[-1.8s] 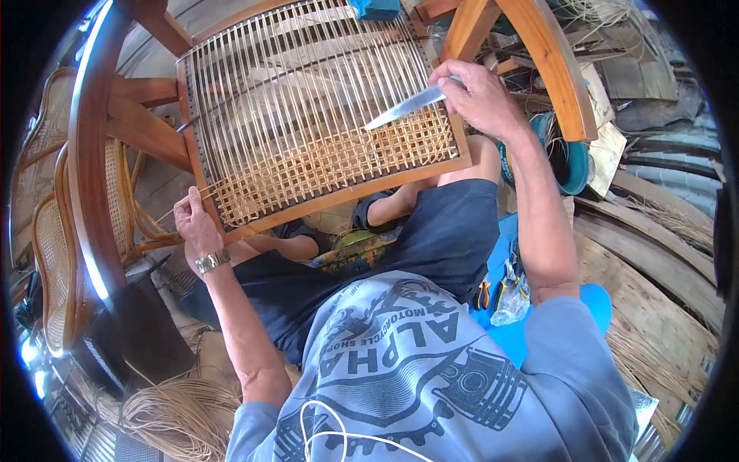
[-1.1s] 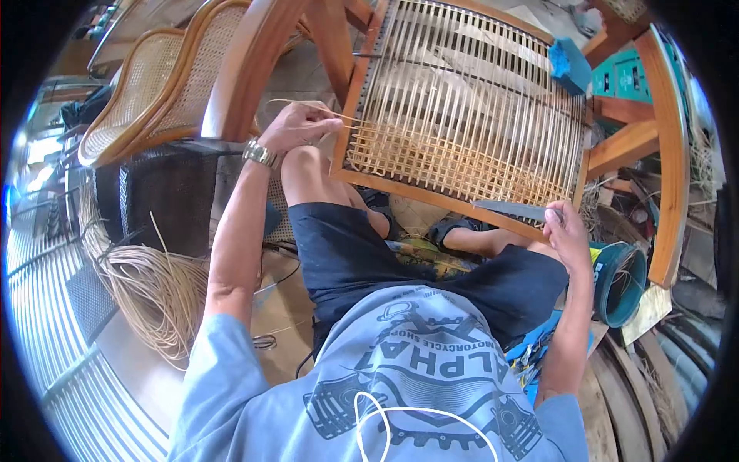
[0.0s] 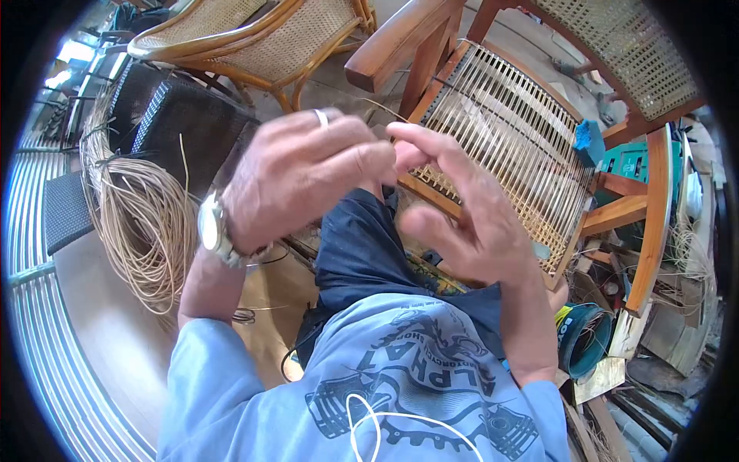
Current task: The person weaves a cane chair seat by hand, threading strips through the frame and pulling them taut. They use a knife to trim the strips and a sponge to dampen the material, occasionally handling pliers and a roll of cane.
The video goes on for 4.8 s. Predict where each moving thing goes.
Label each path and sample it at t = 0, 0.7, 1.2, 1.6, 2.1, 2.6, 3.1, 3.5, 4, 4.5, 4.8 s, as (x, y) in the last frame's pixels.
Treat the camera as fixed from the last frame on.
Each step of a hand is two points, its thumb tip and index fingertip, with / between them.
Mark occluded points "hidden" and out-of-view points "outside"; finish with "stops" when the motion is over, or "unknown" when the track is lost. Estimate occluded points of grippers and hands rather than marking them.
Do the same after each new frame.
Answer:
long thin cane strip: hidden (469, 132) (477, 118) (477, 118) (474, 116) (463, 121) (452, 127) (444, 132) (447, 129) (452, 132) (455, 149)
left hand: (360, 174)/(365, 158) (387, 129)/(390, 123) (410, 123)/(409, 118) (414, 123)/(412, 118) (415, 124)/(413, 119) (417, 132)/(416, 125) (418, 135)/(417, 127) (409, 126)/(410, 122) (408, 126)/(408, 118) (405, 141)/(416, 145) (373, 143)/(373, 142)
right hand: (412, 195)/(420, 139) (541, 170)/(529, 168) (513, 162)/(512, 160) (511, 159)/(510, 157) (509, 162)/(507, 159) (508, 167)/(504, 151) (503, 176)/(506, 165) (493, 157)/(496, 148) (477, 137)/(481, 131) (475, 121)/(477, 113) (451, 128)/(457, 97)

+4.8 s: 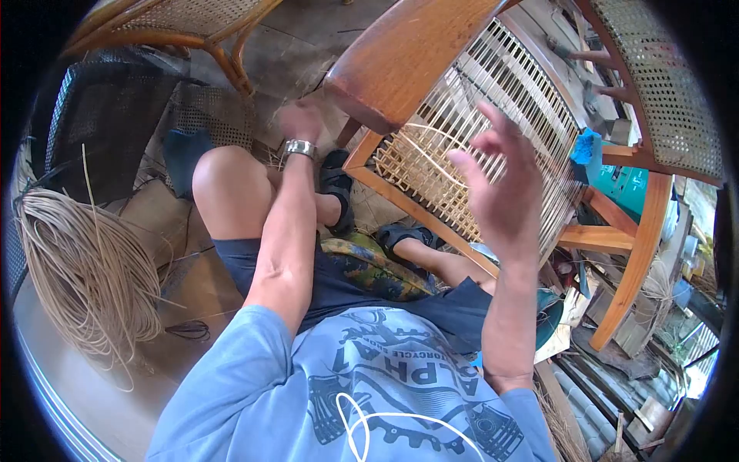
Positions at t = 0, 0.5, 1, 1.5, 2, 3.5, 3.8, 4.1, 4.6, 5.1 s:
blue sponge: (588, 151) (588, 151) (588, 151) (588, 151) (588, 151) (534, 152) (600, 138) (577, 154) (565, 157) (566, 157)
long thin cane strip: (432, 132) (387, 121) (343, 113) (303, 109) (302, 112) hidden hidden hidden (326, 115) (358, 201)
left hand: (330, 115)/(330, 111) (378, 126)/(393, 125) (354, 104)/(390, 114) (355, 118)/(361, 131) (222, 99)/(232, 99) (536, 111)/(525, 128) (492, 91)/(485, 74) (304, 119)/(324, 140) (266, 107)/(279, 103) (320, 218)/(331, 204)
right hand: (463, 158)/(485, 118) (379, 162)/(420, 118) (426, 157)/(432, 143) (448, 178)/(451, 170) (510, 239)/(514, 233) (524, 173)/(523, 156) (594, 169)/(609, 158) (572, 178)/(584, 163) (575, 191)/(585, 179) (430, 311)/(439, 280)

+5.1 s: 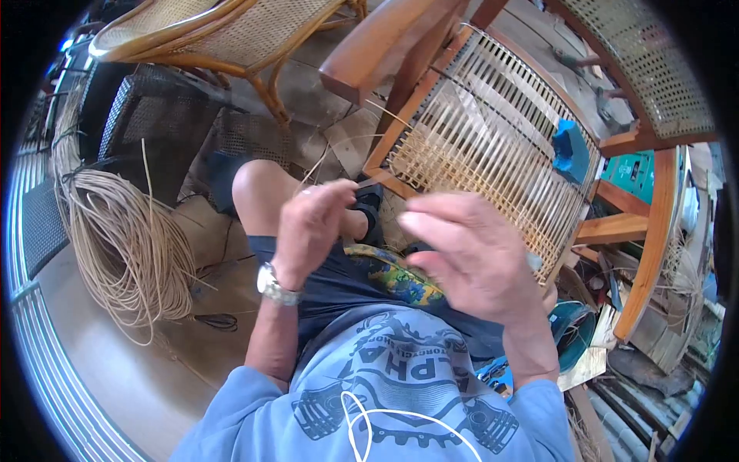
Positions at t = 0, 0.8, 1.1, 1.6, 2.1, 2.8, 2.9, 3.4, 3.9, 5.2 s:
long thin cane strip: (367, 182) (395, 155) (386, 143) (343, 149) (356, 164) hidden hidden hidden hidden hidden
left hand: (337, 197)/(344, 183) (348, 146)/(339, 130) (346, 173)/(318, 146) (369, 167)/(385, 173) (375, 179)/(385, 181) (395, 121)/(401, 127) (395, 124)/(401, 130) (387, 123)/(395, 129) (388, 127)/(400, 135) (390, 124)/(406, 128)
right hand: (416, 248)/(414, 209) (447, 182)/(451, 174) (417, 166)/(421, 160) (391, 190)/(390, 175) (393, 194)/(394, 194) (439, 190)/(459, 166) (438, 190)/(459, 166) (437, 191)/(459, 166) (437, 190)/(458, 166) (430, 152)/(442, 139)

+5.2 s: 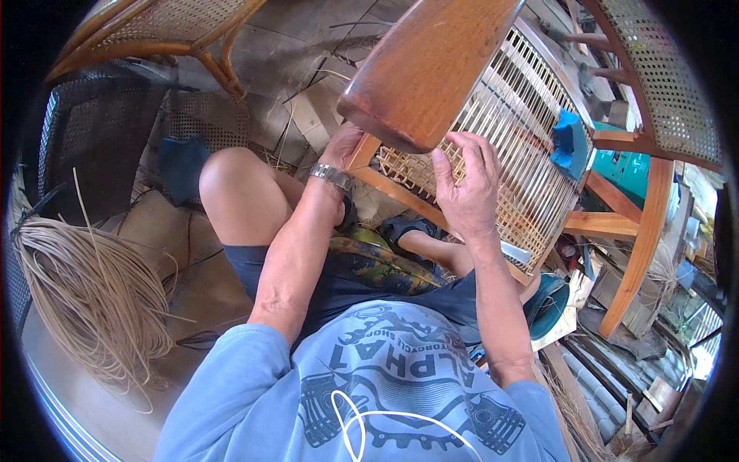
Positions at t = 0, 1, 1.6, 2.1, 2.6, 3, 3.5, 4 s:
long thin cane strip: hidden hidden (266, 116) (429, 130) (424, 284) hidden hidden hidden
thin cane weaving strip: (395, 105) (395, 105) (395, 105) (395, 105) (392, 106) (389, 106) (433, 126) (434, 127)
left hand: (375, 105)/(393, 109) (380, 106)/(398, 114) (372, 93)/(389, 112) (382, 93)/(393, 103) (395, 102)/(397, 102) (389, 105)/(390, 101) (378, 94)/(370, 103) (366, 93)/(351, 112)
right hand: (436, 154)/(450, 139) (407, 114)/(409, 100) unknown

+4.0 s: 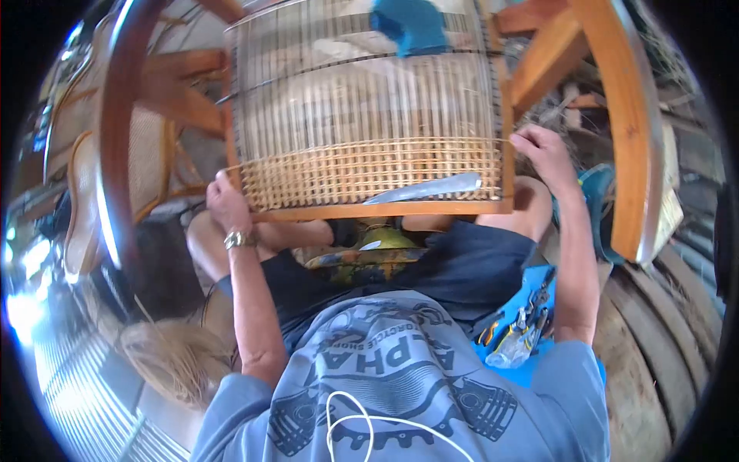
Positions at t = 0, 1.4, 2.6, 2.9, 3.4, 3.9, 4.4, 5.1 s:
blue sponge: (409, 24) (409, 24) (409, 24) (409, 24) (409, 24) (410, 22) (447, 2) (475, 17)
left hand: (218, 172)/(231, 183) (225, 163)/(238, 171) (220, 167)/(226, 173) (210, 168)/(222, 176) (205, 114)/(211, 103) (212, 116)/(217, 110) (209, 123)/(209, 118) (203, 115)/(203, 105)
right hand: (513, 139)/(515, 144) (443, 127)/(450, 131) (524, 146)/(527, 145) (536, 141)/(542, 138) (543, 169)/(552, 158) (418, 51)/(435, 7) (430, 17)/outside (468, 43)/(475, 2)

